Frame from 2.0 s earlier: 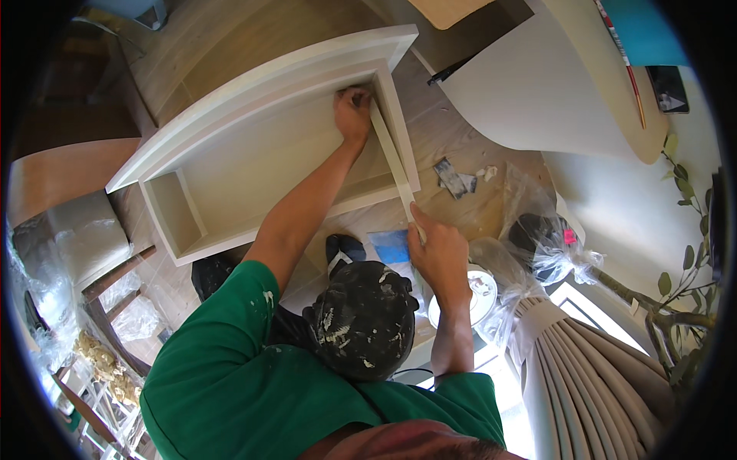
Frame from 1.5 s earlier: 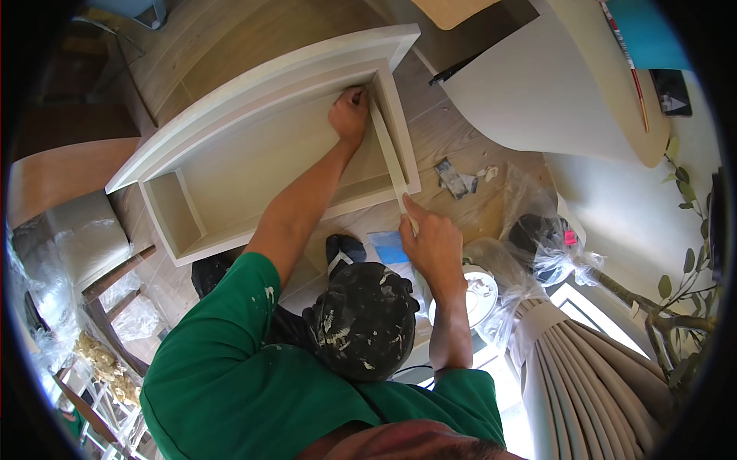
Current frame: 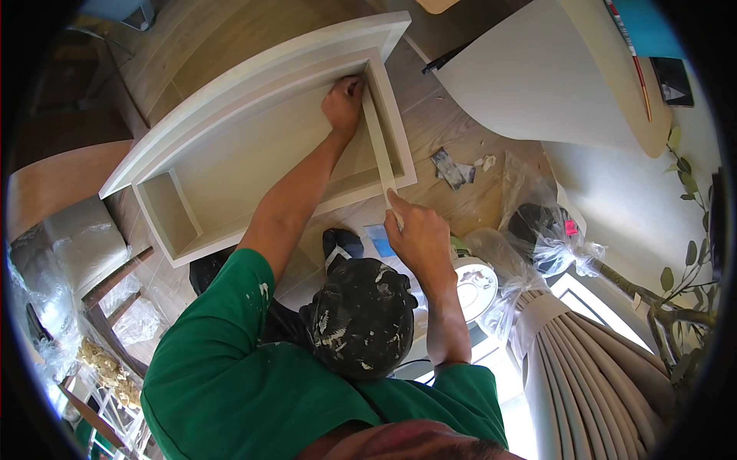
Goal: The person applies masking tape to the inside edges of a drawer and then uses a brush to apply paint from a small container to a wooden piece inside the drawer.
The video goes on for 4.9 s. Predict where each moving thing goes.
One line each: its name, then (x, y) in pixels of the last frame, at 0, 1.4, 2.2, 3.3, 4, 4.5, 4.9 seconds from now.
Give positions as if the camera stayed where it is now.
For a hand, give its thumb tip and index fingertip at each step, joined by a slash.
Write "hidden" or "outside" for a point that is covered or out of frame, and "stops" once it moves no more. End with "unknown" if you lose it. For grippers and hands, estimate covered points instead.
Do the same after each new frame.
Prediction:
left hand: (361, 82)/(356, 80) (360, 82)/(356, 80) (360, 85)/(355, 80) (366, 99)/(361, 103) (371, 108)/(353, 105) stops

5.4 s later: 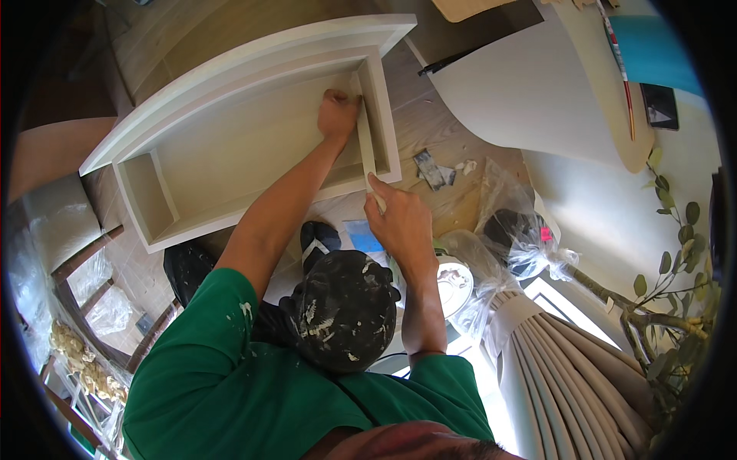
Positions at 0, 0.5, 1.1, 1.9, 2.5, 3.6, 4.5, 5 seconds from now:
left hand: (360, 99)/(342, 97) (359, 90)/(349, 97) (359, 92)/(350, 98) (357, 95)/(349, 98) (359, 95)/(346, 95) (331, 97)/(350, 75) (363, 119)/(357, 125) (364, 120)/(355, 125)

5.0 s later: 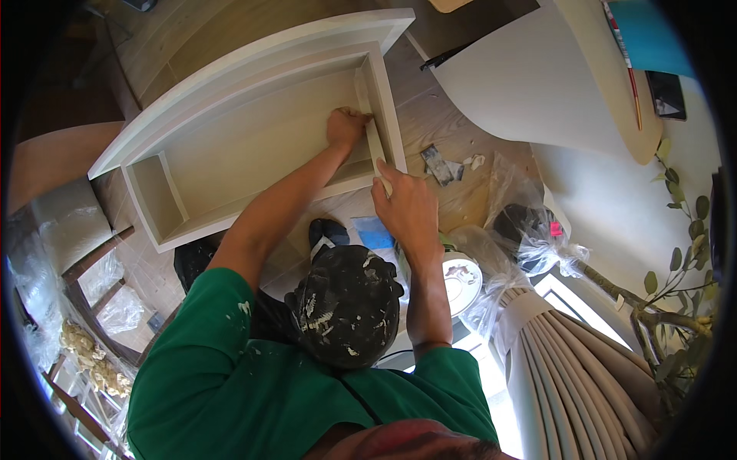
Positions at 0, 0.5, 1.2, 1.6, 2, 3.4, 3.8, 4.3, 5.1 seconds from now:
roll of masking tape: (387, 186) (384, 188) (381, 188) (379, 192) (382, 184) (371, 193) (374, 196) (380, 199) (390, 195)
left hand: (370, 116)/(361, 122) (369, 116)/(360, 122) (368, 116)/(359, 121) (354, 111)/(354, 114) (351, 126)/(349, 119) (359, 159)/(377, 154) (357, 162)/(372, 157) (333, 131)/(335, 131) (367, 116)/(363, 119)
right hand: (379, 182)/(383, 164) (377, 184)/(382, 165) (374, 184)/(377, 165) (372, 187)/(375, 166) (372, 177)/(375, 152) (360, 188)/(363, 165) (363, 191)/(365, 168) (371, 193)/(374, 172) (380, 188)/(384, 170)

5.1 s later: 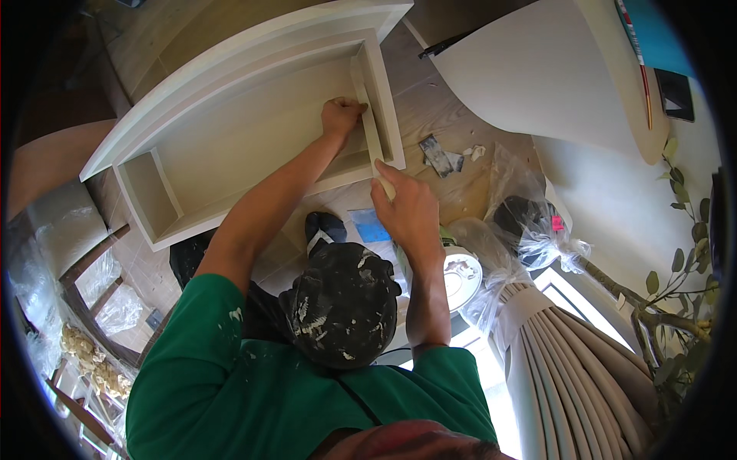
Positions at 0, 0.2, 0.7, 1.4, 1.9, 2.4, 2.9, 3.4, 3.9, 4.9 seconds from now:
strip of masking tape: (367, 115) (369, 115) (367, 116) (367, 116) (369, 119) (369, 119) (368, 119) (369, 120) (367, 119) (373, 131)
left hand: (364, 106)/(360, 109) (364, 107)/(358, 110) (363, 104)/(357, 107) (364, 103)/(355, 109) (365, 105)/(357, 108) (364, 105)/(357, 107) (364, 106)/(358, 107) (364, 105)/(357, 107) (358, 106)/(352, 90) (342, 121)/(360, 89)

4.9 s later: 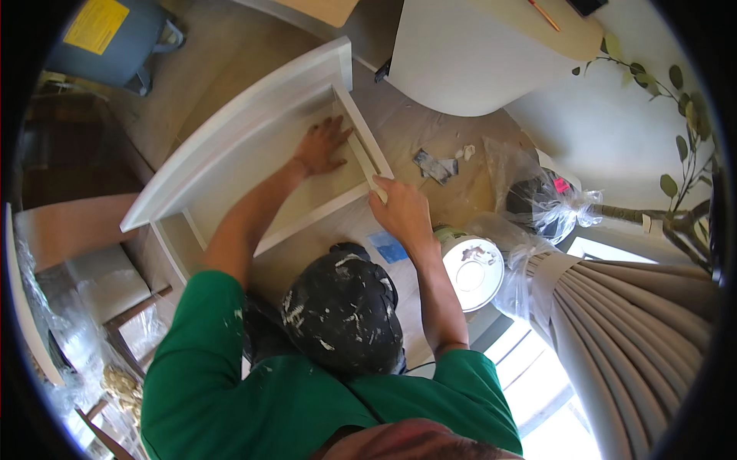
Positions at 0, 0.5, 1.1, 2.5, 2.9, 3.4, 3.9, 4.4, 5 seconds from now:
roll of masking tape: (381, 194) (380, 192) (399, 189) (412, 175) (393, 183) (482, 245) (482, 258) stops
left hand: (343, 161)/(350, 129) (352, 156)/(354, 153) (374, 164)/(372, 157) (382, 166)/(380, 168) (373, 155)/(377, 160) (357, 150)/(379, 158) (346, 154)/(369, 162) (349, 152)/(353, 167) (357, 151)/(358, 166)
right hand: (374, 194)/(379, 179) (369, 188)/(376, 181) (386, 185)/(402, 180) (383, 168)/(394, 168) (375, 184)/(380, 181) (461, 242)/(478, 217) (428, 203)/(440, 191) (365, 157)/(379, 164) (373, 158)/(381, 163)

